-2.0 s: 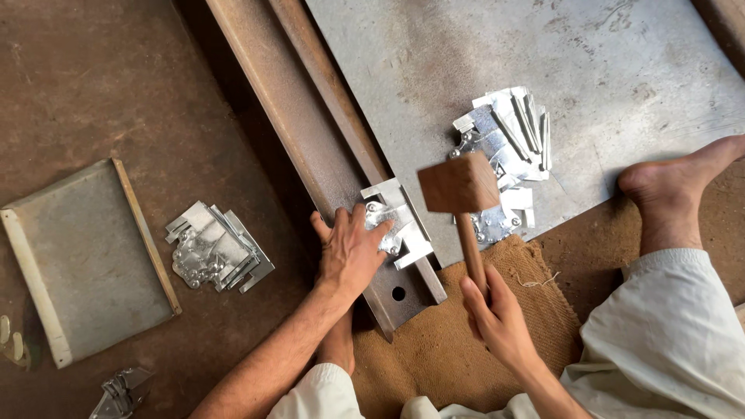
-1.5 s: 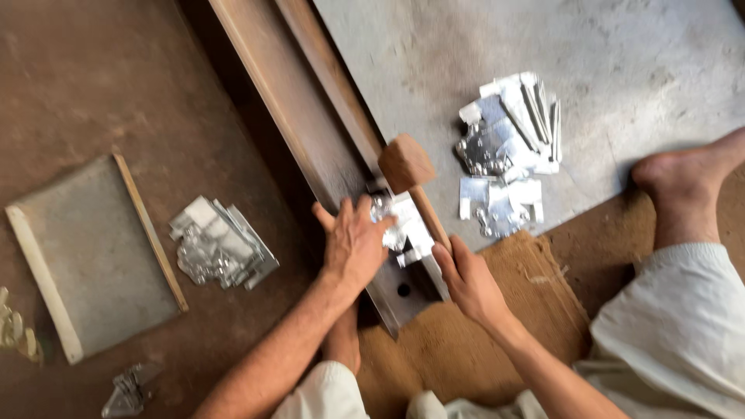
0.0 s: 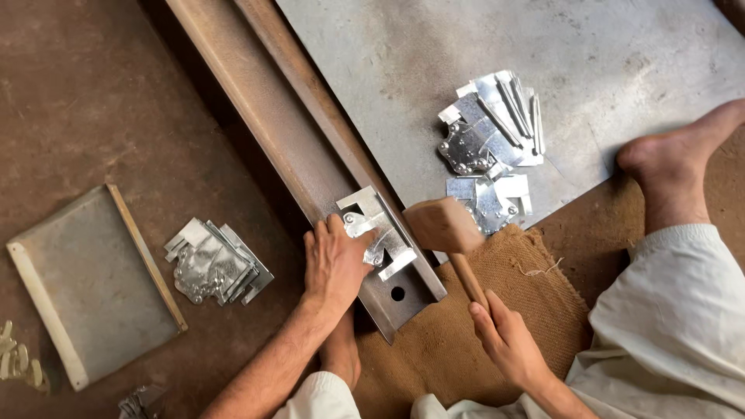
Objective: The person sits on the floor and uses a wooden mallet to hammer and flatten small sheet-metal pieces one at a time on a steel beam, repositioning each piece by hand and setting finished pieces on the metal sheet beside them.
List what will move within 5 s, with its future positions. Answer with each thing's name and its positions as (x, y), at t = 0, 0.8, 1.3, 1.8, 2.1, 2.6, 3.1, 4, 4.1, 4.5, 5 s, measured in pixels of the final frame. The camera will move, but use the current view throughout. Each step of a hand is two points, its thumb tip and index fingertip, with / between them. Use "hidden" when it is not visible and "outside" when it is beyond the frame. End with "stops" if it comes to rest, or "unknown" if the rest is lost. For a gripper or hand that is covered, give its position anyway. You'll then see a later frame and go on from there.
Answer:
wooden mallet: (452, 241) (439, 197) (448, 232) (429, 204) (436, 199) (447, 248) (426, 209) (409, 239) (440, 223) (401, 234) (465, 177)
shiny sheet-metal latch piece: (376, 233) (374, 232) (373, 233) (372, 234) (374, 233) (374, 234) (376, 232) (320, 255) (324, 262) (329, 268) (212, 259)
left hand: (367, 267)/(375, 231) (357, 255)/(374, 230) (359, 255)/(375, 228) (359, 266)/(372, 231) (358, 262)/(372, 233) (359, 265)/(373, 233) (363, 245)/(377, 226) (317, 250)/(296, 266) (320, 255)/(301, 270) (323, 265)/(315, 270) (212, 299)/(214, 280)
right hand: (473, 303)/(477, 319) (454, 268)/(452, 286) (468, 297)/(468, 316) (447, 271)/(441, 284) (444, 270)/(445, 288) (463, 312)/(465, 329) (446, 277)/(447, 291) (436, 295)/(435, 317) (435, 292)/(436, 316) (432, 290)/(435, 315) (500, 222)/(514, 226)

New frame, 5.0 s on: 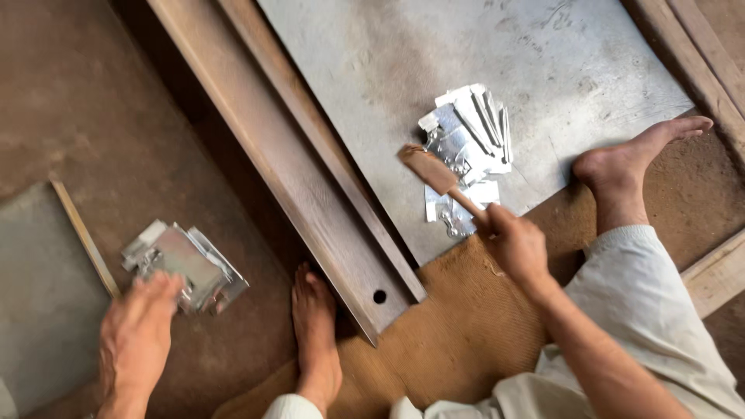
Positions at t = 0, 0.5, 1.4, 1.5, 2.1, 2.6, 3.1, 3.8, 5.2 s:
wooden mallet: (441, 182) (452, 138) (411, 118) (413, 93) (402, 149) (377, 196) (388, 205) (436, 252) (402, 241)
shiny sheet-metal latch piece: (458, 207) (445, 217) (415, 188) (408, 199) (371, 229) (375, 239) (353, 229) stops
left hand: (176, 308)/(178, 287) (216, 278)/(218, 266) (309, 260)/(313, 239) (330, 266)/(329, 229) (351, 246)/(367, 226) (350, 242)/(367, 220) (340, 264)/(348, 225) (345, 251)/(356, 217) (340, 263)/(351, 227)
right hand: (474, 226)/(487, 229) (471, 195)/(485, 195) (438, 171)/(446, 173) (427, 174)/(438, 172) (409, 226)/(421, 232) (405, 256)/(423, 263) (420, 268)/(426, 282) (446, 299)/(452, 320) (433, 294)/(446, 303)

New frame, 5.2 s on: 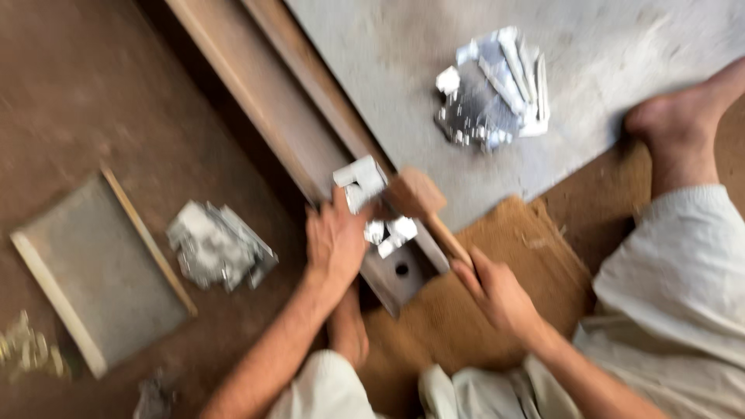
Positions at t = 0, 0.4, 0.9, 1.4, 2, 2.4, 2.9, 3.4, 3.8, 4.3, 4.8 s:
wooden mallet: (426, 212) (447, 213) (438, 166) (420, 169) (449, 211) (440, 212) (475, 175) (394, 209) (450, 289) stops
shiny sheet-metal latch piece: (375, 206) (375, 205) (377, 207) (376, 207) (376, 205) (373, 206) (318, 221) (313, 235) (213, 245) stops
shiny sheet-metal latch piece: hidden hidden hidden hidden hidden hidden hidden hidden (480, 107) (454, 114) (460, 135)
small bunch of sheet-metal pieces: (485, 101) (485, 101) (485, 101) (485, 101) (485, 101) (485, 101) (485, 101) (485, 101) (485, 101) (463, 117) (484, 116)
left hand: (364, 236)/(373, 201) (364, 240)/(374, 205) (363, 238)/(377, 206) (364, 235)/(378, 205) (361, 229)/(376, 208) (369, 220)/(374, 202) (310, 217)/(302, 222) (291, 235)/(291, 232) (219, 286)/(215, 255) (374, 218)/(366, 181) (438, 174)/(437, 114)
right hand: (458, 266)/(472, 275) (458, 268)/(471, 282) (451, 240)/(453, 255) (445, 243)/(446, 255) (461, 274)/(464, 282) (467, 272)/(477, 287) (462, 251)/(463, 266) (424, 292)/(426, 287) (505, 211)/(505, 207) (487, 122)/(489, 109) (506, 132)/(505, 118)

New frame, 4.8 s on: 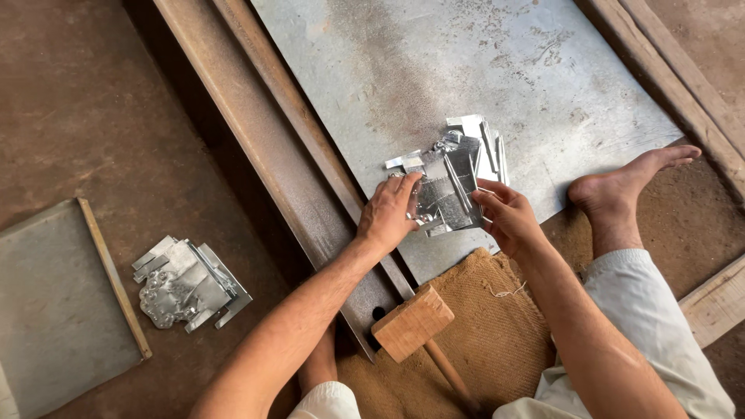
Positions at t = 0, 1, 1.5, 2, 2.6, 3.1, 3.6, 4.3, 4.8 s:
wooden mallet: (424, 338) (414, 228) (390, 202) (385, 210) (408, 236) (432, 266) (424, 225) (410, 221) (421, 246)
shiny sheet-metal latch piece: (435, 194) (373, 242) (373, 246) (373, 248) (354, 250) stops
shiny sheet-metal latch piece: (454, 186) (433, 186) stops
left hand: (414, 227)/(416, 175) (361, 271)/(367, 242) (359, 260)/(367, 242) (350, 263)/(364, 245) (340, 273)/(352, 251) (348, 265)/(342, 242) (351, 273)/(355, 245) (341, 259)/(358, 248) (343, 265)/(353, 245)
right hand: (474, 195)/(472, 184) (431, 309)/(435, 295) (408, 264)/(416, 274) (413, 269)/(422, 281) (429, 289)/(433, 309) (447, 314)/(451, 336) (438, 282)/(434, 306) (433, 286)/(432, 306) (444, 306)/(443, 326)

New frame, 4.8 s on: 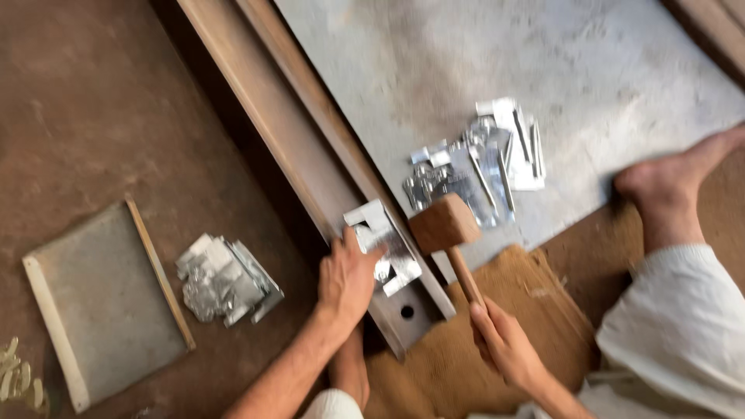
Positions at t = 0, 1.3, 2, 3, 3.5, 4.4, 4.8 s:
wooden mallet: (451, 242) (438, 261) (434, 230) (524, 322) (522, 326) (404, 198) (410, 195)
shiny sheet-metal latch piece: (382, 247) (380, 249) (383, 249) (229, 278) (222, 282) stops
shiny sheet-metal latch piece: (460, 182) (460, 182) (460, 182) (460, 182) (458, 190) (388, 242) (389, 242)
left hand: (370, 261)/(380, 242) (374, 270)/(383, 260) (373, 259)/(375, 244) (263, 267)/(252, 236) (444, 197)/(449, 171) (382, 262)/(395, 233) (385, 271)/(395, 236)
right hand: (475, 304)/(474, 325) (471, 322)/(472, 341) (449, 290)/(453, 311) (534, 383)/(553, 373) (539, 399)/(550, 396) (424, 259)/(436, 269) (424, 261)/(436, 274)

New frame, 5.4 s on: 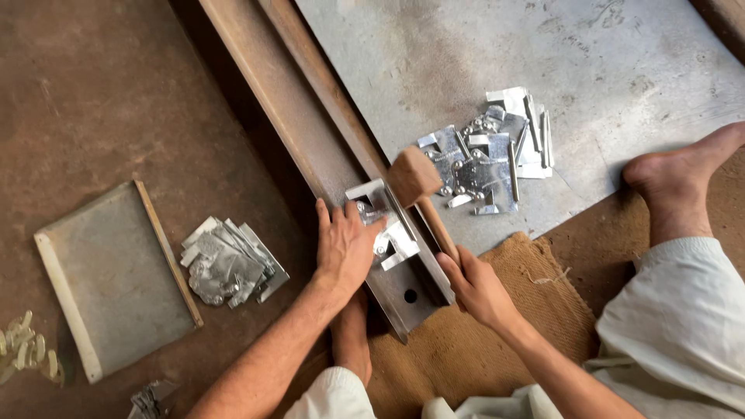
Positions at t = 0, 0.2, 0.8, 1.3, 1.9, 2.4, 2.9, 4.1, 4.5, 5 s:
wooden mallet: (421, 196) (433, 221) (450, 222) (430, 204) (438, 189) (443, 225) (429, 211) (454, 235) (430, 213) (459, 245)
left hand: (368, 237)/(382, 218) (368, 233)/(382, 220) (370, 245)/(382, 224) (362, 256)/(373, 235) (366, 242)/(382, 223) (369, 239)/(383, 221) (369, 239)/(382, 219) (366, 239)/(384, 221) (368, 237)/(382, 222) (366, 233)/(366, 224)
right hand: (444, 261)/(449, 273) (455, 278)/(459, 295) (473, 285)/(473, 305) (457, 260)/(458, 284) (457, 255)/(454, 277) (468, 287)/(467, 307) (457, 272)/(457, 289) (465, 297)/(466, 311) (449, 273)/(447, 286) (475, 297)/(475, 318)

